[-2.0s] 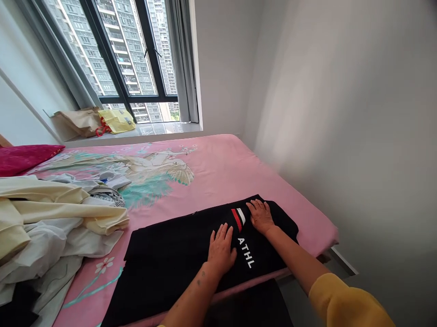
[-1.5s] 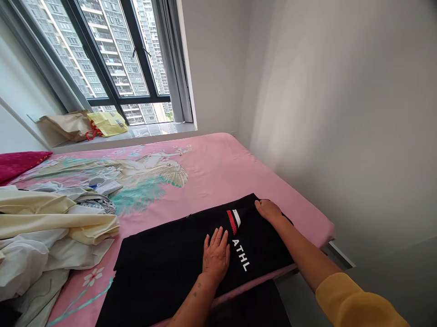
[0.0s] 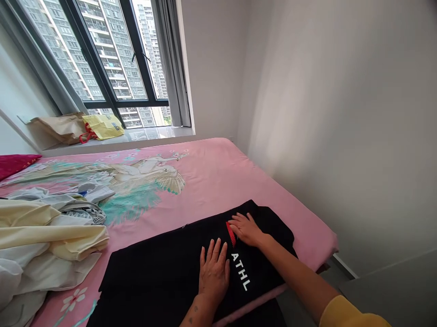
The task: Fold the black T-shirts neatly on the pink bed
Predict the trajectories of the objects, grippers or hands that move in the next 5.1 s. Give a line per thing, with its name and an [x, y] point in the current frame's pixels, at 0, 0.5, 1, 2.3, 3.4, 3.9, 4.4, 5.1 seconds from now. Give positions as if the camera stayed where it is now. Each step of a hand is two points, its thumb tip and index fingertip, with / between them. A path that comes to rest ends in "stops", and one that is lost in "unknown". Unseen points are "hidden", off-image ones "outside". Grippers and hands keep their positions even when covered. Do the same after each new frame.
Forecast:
black T-shirt with ATHL print: [195, 268] [196, 265] [199, 266] [224, 273] [211, 279] [225, 271] [226, 268] [226, 267]
left hand: [224, 260]/[228, 243] [226, 258]/[229, 242] [228, 257]/[229, 241] [112, 310]/[112, 289] [115, 296]/[119, 276] [182, 262]/[180, 246] [178, 261]/[180, 246] [182, 263]/[184, 247]
right hand: [237, 219]/[236, 212] [244, 219]/[244, 213] [279, 249]/[272, 233] [217, 280]/[216, 258] [117, 288]/[119, 273] [150, 279]/[152, 265] [157, 272]/[158, 259] [187, 259]/[171, 263]

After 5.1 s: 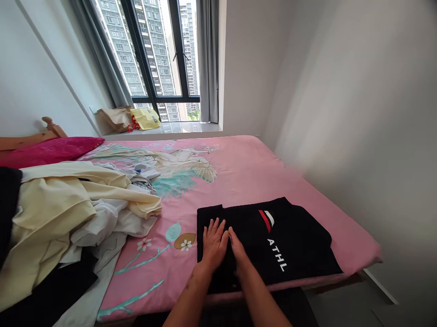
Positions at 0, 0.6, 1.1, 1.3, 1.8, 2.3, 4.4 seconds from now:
black T-shirt with ATHL print: [265, 242] [265, 245] [266, 244] [265, 244] [268, 245] [268, 244] [297, 231]
left hand: [226, 232]/[225, 221] [232, 243]/[229, 227] [229, 242]/[230, 225] [229, 243]/[228, 224] [194, 232]/[199, 224] [195, 251]/[195, 237] [301, 213]/[295, 202]
right hand: [232, 228]/[217, 230] [193, 235]/[196, 220] [203, 229]/[205, 218] [211, 228]/[213, 218] [219, 234]/[216, 223] [212, 240]/[211, 226] [317, 213]/[303, 208]

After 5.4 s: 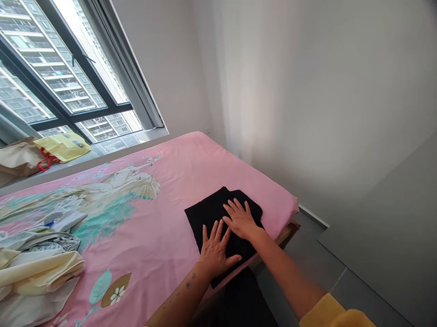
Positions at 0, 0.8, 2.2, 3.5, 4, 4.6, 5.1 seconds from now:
black T-shirt with ATHL print: [222, 232] [223, 232] [207, 234] stops
left hand: [241, 257]/[233, 225] [201, 230]/[201, 226] [220, 276]/[226, 247] [187, 267]/[186, 269] [187, 266]/[181, 284] [185, 264]/[182, 269] [185, 237]/[187, 235]

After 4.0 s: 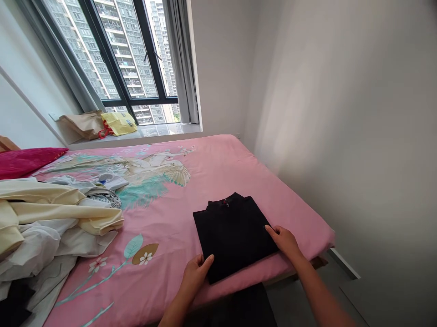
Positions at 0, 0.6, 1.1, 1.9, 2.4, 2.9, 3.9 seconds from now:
black T-shirt with ATHL print: [234, 234] [235, 236] [234, 234] [275, 209] [276, 210] [277, 211] [280, 208]
left hand: [213, 253]/[205, 267] [210, 250]/[206, 254] [215, 226]/[215, 225] [258, 207]/[255, 210] [266, 224]/[259, 237] [264, 226]/[258, 237] [283, 239]/[282, 221]
right hand: [266, 225]/[273, 237] [266, 225]/[270, 228] unknown

